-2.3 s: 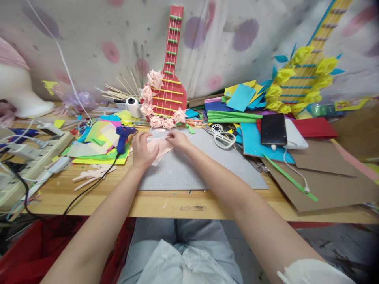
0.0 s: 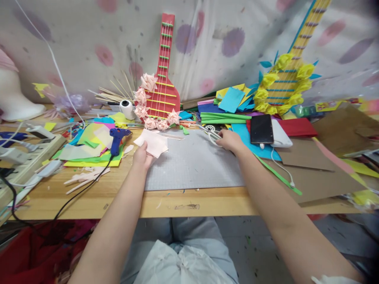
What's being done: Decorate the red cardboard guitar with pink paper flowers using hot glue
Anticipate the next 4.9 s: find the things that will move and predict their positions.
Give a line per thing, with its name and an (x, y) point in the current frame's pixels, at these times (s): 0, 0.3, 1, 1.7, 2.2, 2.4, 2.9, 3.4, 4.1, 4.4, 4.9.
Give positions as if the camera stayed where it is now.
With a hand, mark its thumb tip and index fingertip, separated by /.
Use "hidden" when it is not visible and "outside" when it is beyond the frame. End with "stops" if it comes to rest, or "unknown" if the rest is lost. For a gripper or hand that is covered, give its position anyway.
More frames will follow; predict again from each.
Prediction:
white-handled scissors: (213, 136) (204, 137) (191, 152) (189, 159) (186, 160) (186, 160) (186, 161) (185, 160) (188, 150) stops
left hand: (147, 141)/(149, 135) (149, 142)/(150, 135) (148, 141)/(148, 136) (144, 141)/(146, 136) (142, 140)/(147, 136) (142, 140)/(147, 136) (143, 140)/(147, 135) (142, 139)/(147, 135) (147, 138)/(150, 133) (151, 138)/(155, 134) (160, 143)/(158, 136)
right hand: (216, 142)/(216, 139) (199, 141)/(201, 138) (194, 149)/(189, 161) (195, 149)/(187, 171) (189, 150)/(182, 172) (189, 152)/(183, 173) (191, 150)/(183, 173) (188, 149)/(181, 172) (198, 135)/(183, 161) stops

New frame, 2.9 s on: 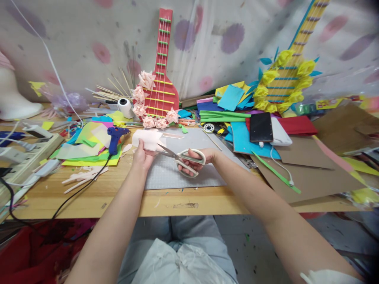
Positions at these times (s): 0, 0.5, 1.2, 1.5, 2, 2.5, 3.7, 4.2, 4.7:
pale pink paper sheet: (148, 140) (147, 139) (151, 139) (156, 139) (156, 140) (157, 140) (159, 143) (161, 143) (162, 143)
white-handled scissors: (184, 159) (184, 158) (186, 148) (185, 147) (187, 149) (190, 149) (183, 148) stops
left hand: (141, 139)/(145, 134) (141, 138)/(145, 134) (145, 137)/(148, 132) (149, 137)/(153, 133) (159, 142)/(156, 135) (159, 143)/(156, 136) (155, 139)/(155, 137) (158, 140)/(157, 139) (159, 140)/(158, 139)
right hand: (190, 149)/(181, 171) (187, 147)/(179, 171) (196, 133)/(181, 159) (196, 133)/(179, 157) (197, 135)/(182, 157) (194, 140)/(186, 158) (185, 137)/(178, 156) (186, 134)/(177, 156) (181, 134)/(176, 152)

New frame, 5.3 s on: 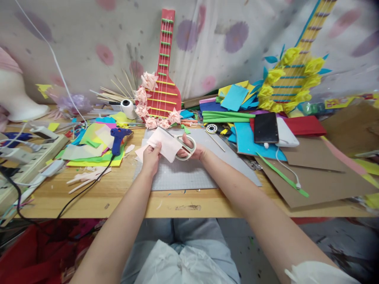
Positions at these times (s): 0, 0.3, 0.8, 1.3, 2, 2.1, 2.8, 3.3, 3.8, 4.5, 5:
pale pink paper sheet: (165, 144) (165, 144) (151, 145) (155, 147) (150, 147) (151, 148) (160, 135) (180, 147) (189, 153) stops
white-handled scissors: (184, 144) (191, 136) (210, 139) (211, 133) (217, 138) stops
left hand: (162, 142)/(161, 141) (161, 142)/(159, 140) (148, 144)/(140, 138) (147, 151)/(144, 136) (142, 151)/(139, 142) (141, 151)/(140, 142) (157, 154)/(157, 145) (151, 153)/(158, 149) (182, 164)/(182, 148) (182, 159)/(183, 148) (178, 156)/(178, 156)
right hand: (180, 131)/(175, 148) (189, 129)/(185, 142) (210, 140)/(215, 140) (210, 138)/(211, 135) (163, 154)/(161, 155) (162, 153)/(161, 154) (173, 136)/(174, 137) (195, 149)/(198, 148) (203, 154)/(202, 149) (199, 152)/(201, 151) (200, 150)/(201, 150)

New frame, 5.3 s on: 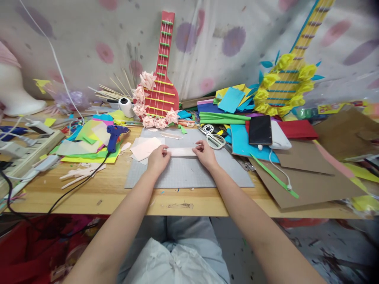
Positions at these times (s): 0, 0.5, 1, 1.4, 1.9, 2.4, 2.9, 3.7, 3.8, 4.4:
pale pink paper sheet: (182, 152) (182, 154) (181, 155) (182, 155) (182, 155) (182, 155) (184, 156) (181, 154) (181, 154) (173, 153)
left hand: (170, 153)/(169, 148) (171, 151)/(168, 146) (170, 152)/(167, 144) (171, 151)/(168, 143) (172, 151)/(170, 146) (180, 155)/(175, 152) (172, 156)/(175, 152) (164, 153)/(170, 148) (164, 153)/(171, 148) (160, 151)/(165, 146)
right hand: (194, 149)/(196, 145) (195, 153)/(195, 146) (195, 154)/(194, 146) (195, 154)/(194, 147) (195, 155)/(194, 150) (189, 154)/(193, 151) (196, 158)/(193, 153) (186, 158)/(191, 152) (186, 158)/(191, 152) (183, 150)/(180, 151)

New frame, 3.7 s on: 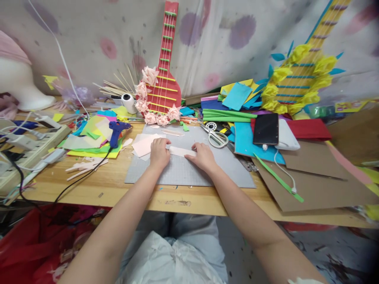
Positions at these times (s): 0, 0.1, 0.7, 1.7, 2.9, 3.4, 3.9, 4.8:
pale pink paper sheet: (181, 151) (181, 152) (173, 150) (181, 147) stops
left hand: (164, 150)/(170, 145) (164, 150)/(171, 145) (161, 147)/(165, 143) (167, 145)/(167, 142) (172, 157)/(173, 156) (175, 153)/(173, 155) (175, 153)/(172, 154) (172, 154)/(174, 148)
right hand: (186, 155)/(192, 149) (186, 156)/(192, 150) (183, 147)/(180, 149) (188, 151)/(181, 151) (180, 152)/(182, 153) (180, 151)/(183, 153) (181, 151)/(183, 153) (187, 150)/(183, 147)

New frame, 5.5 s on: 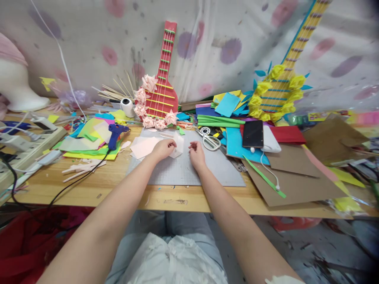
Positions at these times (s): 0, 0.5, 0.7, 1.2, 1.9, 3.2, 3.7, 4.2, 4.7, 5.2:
left hand: (172, 146)/(176, 145) (170, 154)/(173, 148) (170, 155)/(174, 151) (172, 153)/(173, 148) (172, 153)/(173, 147) (173, 153)/(173, 153) (169, 155)/(173, 154) (165, 151)/(168, 146) (172, 145)/(179, 144) (173, 138)/(175, 138)
right hand: (192, 149)/(191, 144) (185, 151)/(182, 145) (185, 152)/(182, 145) (179, 153)/(179, 148) (177, 153)/(178, 148) (177, 152)/(176, 149) (179, 153)/(175, 149) (182, 152)/(178, 146) (188, 147)/(189, 143) (193, 146)/(193, 142)

